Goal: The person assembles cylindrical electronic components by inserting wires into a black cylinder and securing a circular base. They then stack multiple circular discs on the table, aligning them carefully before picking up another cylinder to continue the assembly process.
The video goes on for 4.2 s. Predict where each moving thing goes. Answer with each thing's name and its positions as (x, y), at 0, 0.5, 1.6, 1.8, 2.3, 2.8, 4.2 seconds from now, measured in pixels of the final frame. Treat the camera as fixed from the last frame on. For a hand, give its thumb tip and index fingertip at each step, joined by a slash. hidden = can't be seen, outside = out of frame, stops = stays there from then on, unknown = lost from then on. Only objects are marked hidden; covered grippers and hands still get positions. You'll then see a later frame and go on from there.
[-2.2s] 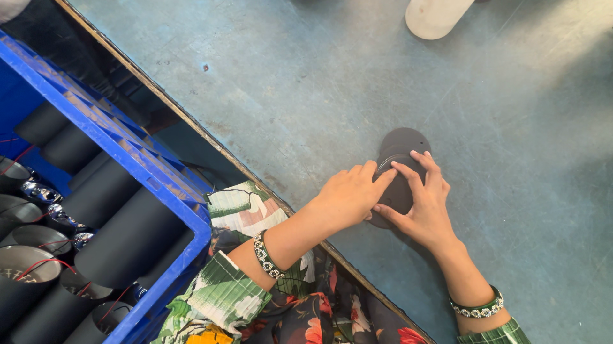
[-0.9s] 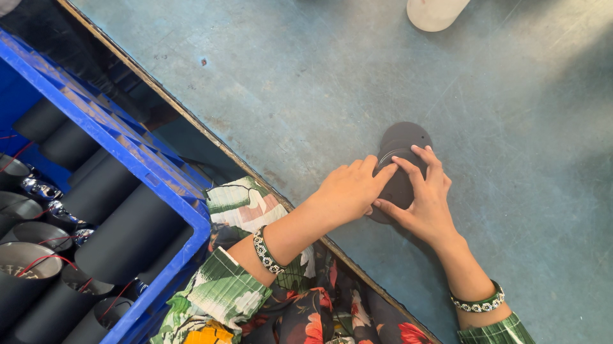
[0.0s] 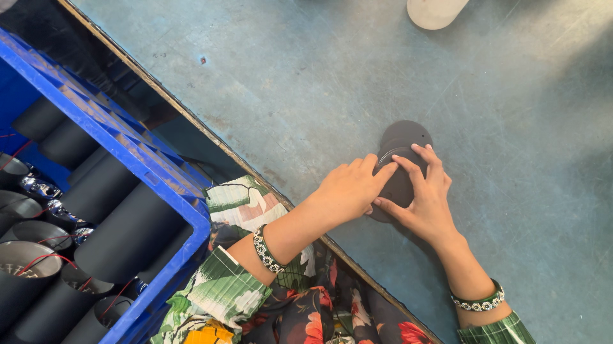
small stack of black discs: (397, 184) (397, 184) (397, 185) (398, 187) (401, 189) (402, 191) (402, 208)
left hand: (367, 209)/(390, 166) (366, 210)/(390, 167) (372, 202)/(392, 159) (374, 202)/(394, 159) (375, 200)/(399, 163) (375, 209)/(401, 161) (378, 214)/(397, 180)
right hand: (375, 204)/(396, 159) (375, 204)/(395, 159) (376, 204)/(395, 160) (377, 204)/(396, 160) (384, 198)/(400, 162) (382, 200)/(405, 160) (386, 209)/(400, 188)

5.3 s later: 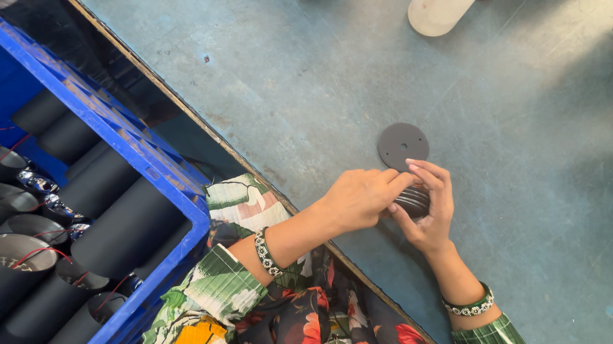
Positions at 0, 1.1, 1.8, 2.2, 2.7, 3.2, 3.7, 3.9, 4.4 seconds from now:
small stack of black discs: (407, 202) (412, 200) (415, 199) (427, 201) (414, 191) (412, 206) (410, 193) stops
left hand: (389, 209)/(407, 182) (396, 220)/(421, 177) (384, 217)/(390, 188) (402, 214)/(402, 187) (398, 202)/(398, 177) (399, 218)/(408, 181) (401, 206)/(397, 179) (402, 203)/(400, 174) (387, 203)/(388, 175)
right hand: (387, 200)/(414, 167) (413, 202)/(423, 164) (448, 181)/(432, 164) (470, 172)/(442, 160) (457, 181)/(417, 163) (453, 177)/(425, 164) (438, 188)/(419, 168) (417, 186)/(413, 171) (421, 185)/(413, 172)

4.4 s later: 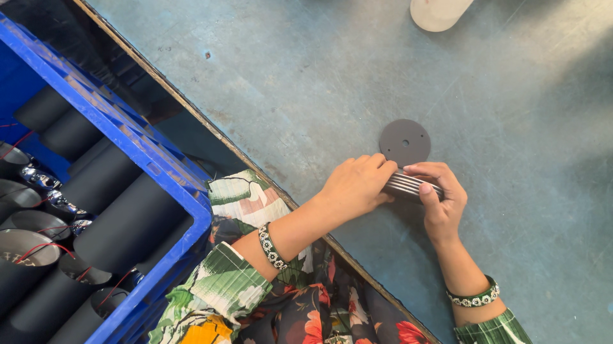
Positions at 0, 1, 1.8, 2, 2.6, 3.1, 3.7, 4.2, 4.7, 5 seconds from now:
small stack of black discs: (411, 186) (407, 190) (406, 184) (407, 184) (406, 191) (410, 191) (411, 191) (417, 178) (405, 169) (412, 169)
left hand: (389, 200)/(390, 172) (398, 205)/(402, 171) (396, 199)/(395, 174) (394, 203)/(394, 175) (385, 206)/(385, 178) (390, 207)/(387, 182) (389, 206)/(387, 179) (396, 194)/(388, 168) (397, 180)/(378, 145) (408, 172)/(402, 118)
right hand: (423, 182)/(414, 169) (436, 180)/(424, 165) (439, 175)/(418, 163) (438, 174)/(419, 163) (440, 171)/(418, 161) (450, 173)/(423, 159) (460, 167)/(423, 157) (469, 170)/(439, 151) (409, 173)/(437, 144) (406, 176)/(437, 146)

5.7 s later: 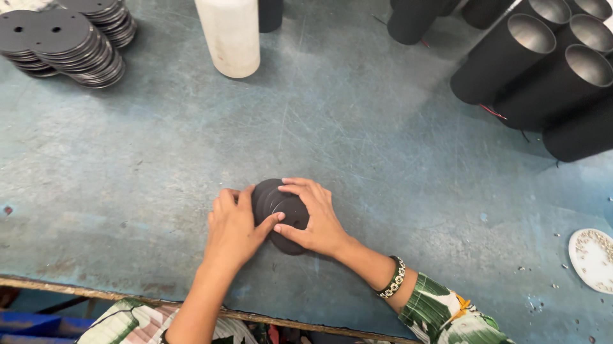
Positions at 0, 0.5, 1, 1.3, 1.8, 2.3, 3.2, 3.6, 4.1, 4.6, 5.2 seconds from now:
small stack of black discs: (287, 220) (291, 222) (287, 223) (289, 222) (289, 222) (286, 223) (277, 227) (274, 221) (277, 221) stops
left hand: (280, 217)/(250, 187) (288, 227)/(268, 240) (295, 260)/(290, 210) (302, 262)/(296, 215) (290, 251)/(280, 201) (290, 259)/(280, 210) (285, 261)/(276, 204) (275, 255)/(258, 198) (278, 256)/(264, 201) (278, 255)/(263, 201) (284, 258)/(268, 200)
right hand: (278, 228)/(283, 189) (315, 186)/(294, 181) (317, 183)/(294, 180) (316, 185)/(294, 182) (314, 185)/(293, 182) (312, 186)/(291, 183) (324, 191)/(294, 169) (332, 181)/(296, 170) (329, 173)/(300, 172) (350, 169)/(302, 178) (334, 173)/(306, 183)

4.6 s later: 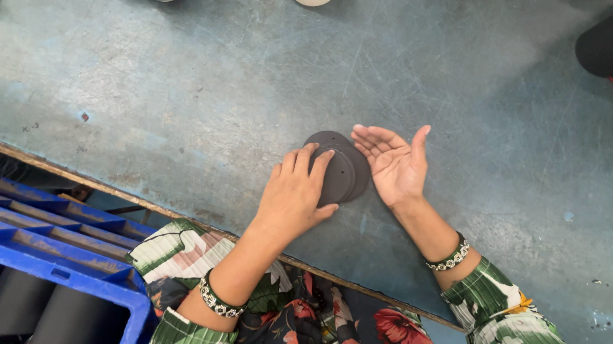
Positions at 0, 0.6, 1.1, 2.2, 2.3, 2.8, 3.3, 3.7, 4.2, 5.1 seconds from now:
small stack of black discs: (335, 174) (340, 175) (343, 178) (343, 178) (343, 178) (342, 177) (344, 180) (342, 183) (343, 177) (351, 178)
black cylinder with white wires: hidden hidden hidden hidden hidden hidden hidden hidden outside (33, 83)
left hand: (332, 209)/(327, 150) (337, 213)/(332, 150) (350, 237)/(366, 155) (342, 219)/(338, 147) (341, 224)/(342, 150) (343, 217)/(341, 154) (345, 218)/(340, 154) (346, 201)/(336, 147) (349, 214)/(342, 154) (348, 211)/(342, 177)
right hand: (431, 131)/(372, 132) (410, 131)/(374, 138) (409, 131)/(373, 137) (416, 128)/(386, 138) (417, 124)/(386, 135) (413, 124)/(383, 133) (416, 126)/(385, 132) (416, 125)/(386, 132) (373, 103)/(356, 101) (85, 73)/(49, 46)

